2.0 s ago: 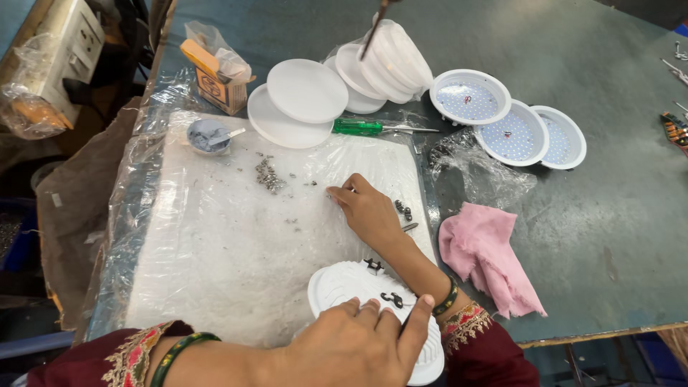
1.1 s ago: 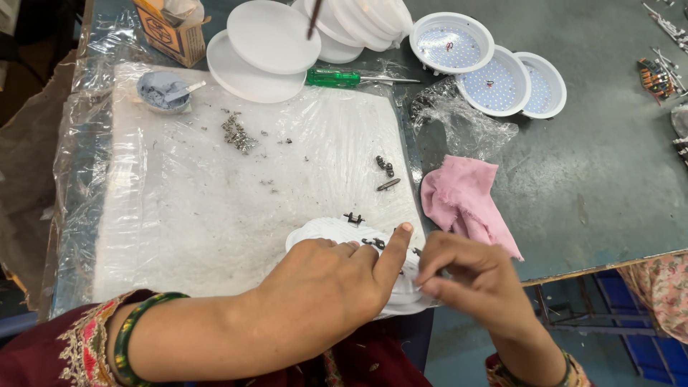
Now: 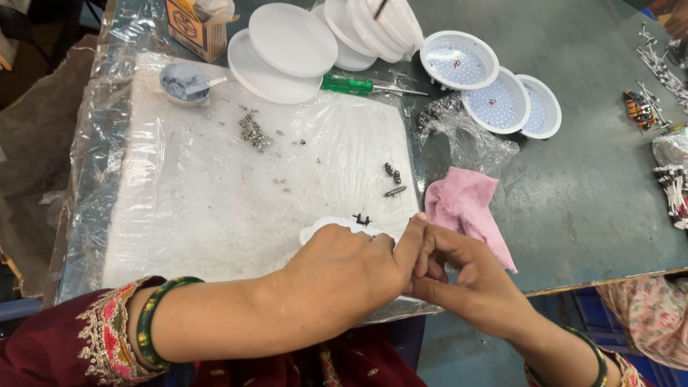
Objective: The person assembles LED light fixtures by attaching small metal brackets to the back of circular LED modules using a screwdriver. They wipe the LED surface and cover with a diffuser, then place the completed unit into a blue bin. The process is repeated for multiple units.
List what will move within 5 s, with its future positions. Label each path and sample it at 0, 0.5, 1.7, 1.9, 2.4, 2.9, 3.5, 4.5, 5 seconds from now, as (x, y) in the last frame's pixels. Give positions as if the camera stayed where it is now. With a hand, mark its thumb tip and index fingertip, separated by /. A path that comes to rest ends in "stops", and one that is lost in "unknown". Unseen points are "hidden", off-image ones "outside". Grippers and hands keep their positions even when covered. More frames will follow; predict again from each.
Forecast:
round white LED fixture with black clips: (363, 256) (366, 249) (373, 254) (374, 251) (378, 253) (374, 252) (375, 246) (369, 249) (402, 247)
green electric screwdriver: (381, 9) (381, 9) (601, 22) (650, 194) (635, 310) (619, 300) (606, 289) (568, 301) outside
left hand: (381, 274)/(410, 216) (387, 268)/(415, 208) (379, 263)/(416, 214) (370, 262)/(416, 209) (375, 263)/(420, 208) (373, 261)/(417, 208) (386, 250)/(424, 194) (380, 248)/(412, 193) (367, 238)/(411, 188)
right hand: (404, 290)/(421, 279) (422, 274)/(428, 271) (574, 22)/(558, 34) outside/(645, 193) outside/(684, 357) outside/(684, 311) outside/(676, 301) (664, 323)/(628, 354) outside

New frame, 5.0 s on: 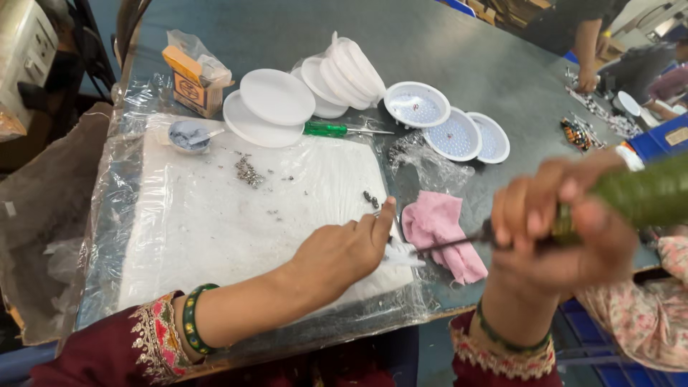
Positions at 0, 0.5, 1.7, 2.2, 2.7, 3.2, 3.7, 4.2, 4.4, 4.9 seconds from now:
round white LED fixture with black clips: (385, 249) (376, 238) (367, 224) (372, 241) (336, 253) (331, 276) (322, 268) (335, 255) stops
green electric screwdriver: (586, 210) (518, 99) hidden (437, 75) stops
left hand: (355, 245)/(387, 199) (366, 256)/(377, 215) (380, 244)/(391, 199) (381, 256)/(393, 224) (378, 275)/(407, 226) (368, 292)/(381, 248) (376, 285)/(383, 247) (349, 277)/(378, 219) (356, 279)/(377, 218) (357, 273)/(379, 214)
right hand: (587, 211)/(568, 194) (463, 165)/(460, 144) (381, 234)/(391, 209) (386, 264)/(403, 224) (411, 239)/(410, 242) (369, 195)/(358, 200) (302, 193)/(297, 186) (414, 263)/(407, 263) (392, 284)/(390, 279) (382, 281)/(381, 277)

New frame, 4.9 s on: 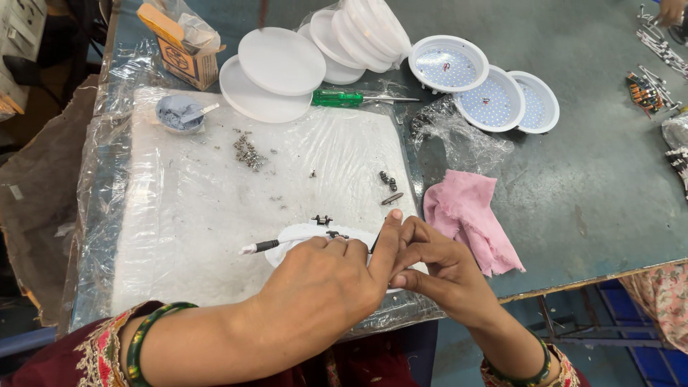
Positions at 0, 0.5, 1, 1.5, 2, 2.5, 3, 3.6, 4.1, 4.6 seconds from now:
round white LED fixture with black clips: (339, 258) (334, 257) (329, 240) (341, 240) (352, 247) (321, 244) (318, 246) (318, 248) (312, 241) (305, 236)
green electric screwdriver: (462, 32) (462, 32) (462, 32) (462, 32) outside (549, 229) (551, 258) (535, 248) (524, 251) (522, 261)
left hand: (362, 277)/(388, 211) (370, 275)/(386, 206) (344, 264)/(342, 174) (347, 257)/(344, 179) (347, 263)/(345, 187) (319, 251)/(347, 185) (320, 251)/(349, 184) (323, 248)/(350, 184) (332, 248)/(354, 185) (338, 243)/(356, 180)
right hand: (392, 285)/(392, 280) (386, 284)/(393, 263) (356, 247)/(370, 237) (389, 203)/(392, 196) outside (681, 245)/(640, 266) (665, 297)/(644, 317) (644, 279)/(630, 297) (635, 291)/(620, 310) (648, 277)/(622, 315)

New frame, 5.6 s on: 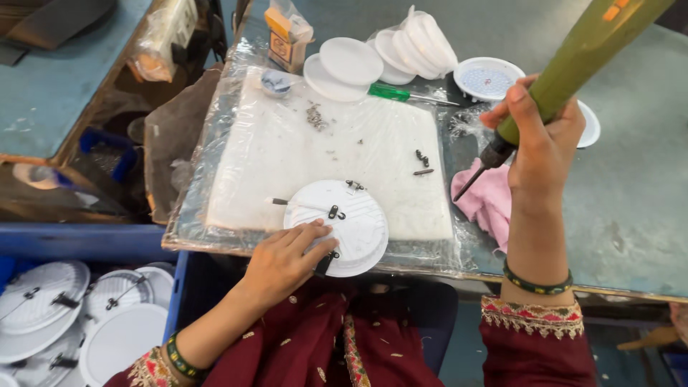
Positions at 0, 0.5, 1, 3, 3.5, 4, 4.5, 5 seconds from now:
round white LED fixture with black clips: (337, 227) (277, 196) outside hidden hidden hidden hidden hidden
green electric screwdriver: (543, 97) (453, 78) stops
pink cloth: (485, 200) (485, 200) (485, 200) (485, 200) (512, 245) (412, 251) (411, 265) (443, 268)
left hand: (310, 259)/(332, 243) (235, 229)/(219, 202) outside unknown
right hand: (519, 89)/(520, 88) (484, 132)/(478, 118) (339, 184)/(337, 181) (410, 296)/(420, 262) (516, 253)/(507, 255) (407, 260)/(417, 241) (433, 327)/(439, 303) (448, 266)/(446, 242)

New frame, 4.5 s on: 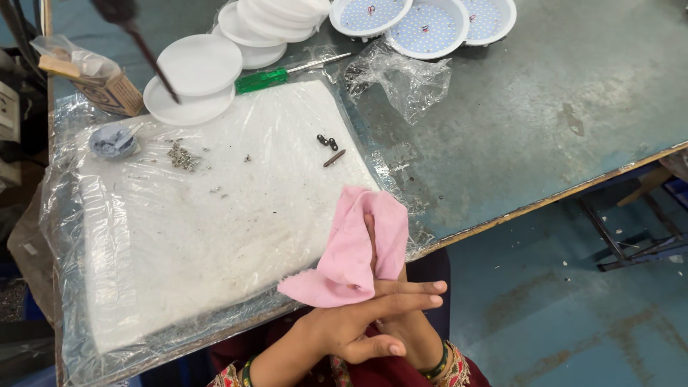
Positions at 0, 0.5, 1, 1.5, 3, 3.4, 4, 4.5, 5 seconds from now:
pink cloth: (358, 247) (396, 230) (358, 255) (365, 257) (403, 321) (341, 241) (262, 245) (280, 255) (277, 256)
clear plastic bag of black clips: (398, 81) (398, 81) (398, 81) (398, 81) (398, 81) (398, 81) (398, 81) (336, 50) (278, 99)
left hand: (398, 348)/(430, 302) (281, 241)/(332, 208) (416, 337)/(425, 285) (423, 336)/(433, 277) (387, 314)/(394, 255) (323, 253)/(342, 238) (265, 258)/(252, 252) (277, 273)/(259, 261) (274, 273)/(260, 258)
right hand: (406, 297)/(408, 265) (392, 233)/(386, 203) (359, 276)/(365, 243) (355, 280)/(359, 248) (384, 270)/(390, 247) (326, 287)/(334, 256) (390, 103)/(406, 53) (358, 6)/(352, 0) (311, 110)/(301, 97)

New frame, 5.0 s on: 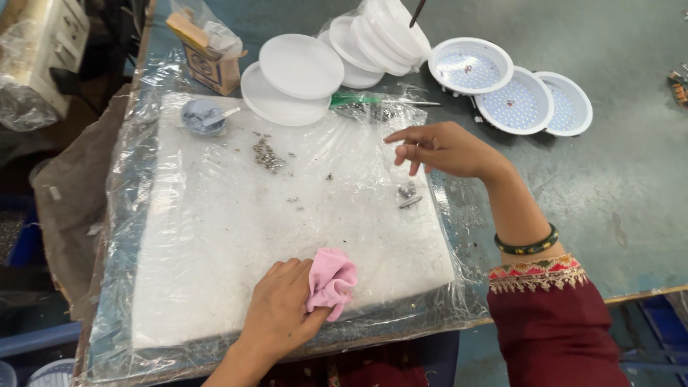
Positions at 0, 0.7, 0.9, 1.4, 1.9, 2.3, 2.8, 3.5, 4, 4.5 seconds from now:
pink cloth: (331, 282) (335, 274) (336, 274) (336, 273) (335, 274) (336, 275) (340, 276) (343, 277) (346, 280) (346, 281)
clear plastic bag of black clips: (387, 134) (417, 149) (402, 130) (388, 121) (384, 122) (383, 121) (394, 129) (396, 123) (378, 86) outside
left hand: (332, 301)/(322, 282) (320, 286)/(342, 249) (321, 291)/(344, 249) (325, 292)/(338, 247) (323, 294)/(339, 248) (322, 296)/(340, 251) (327, 295)/(344, 252) (328, 295)/(345, 255) (341, 299)/(353, 263) (342, 303)/(354, 262)
right hand: (405, 150)/(394, 134) (403, 182)/(407, 174) (392, 167)/(387, 151) (382, 124)/(377, 117) (363, 126)/(374, 111) (381, 142)/(377, 137) (416, 152)/(412, 142) (403, 190)/(457, 121) (407, 81)/(391, 76) outside

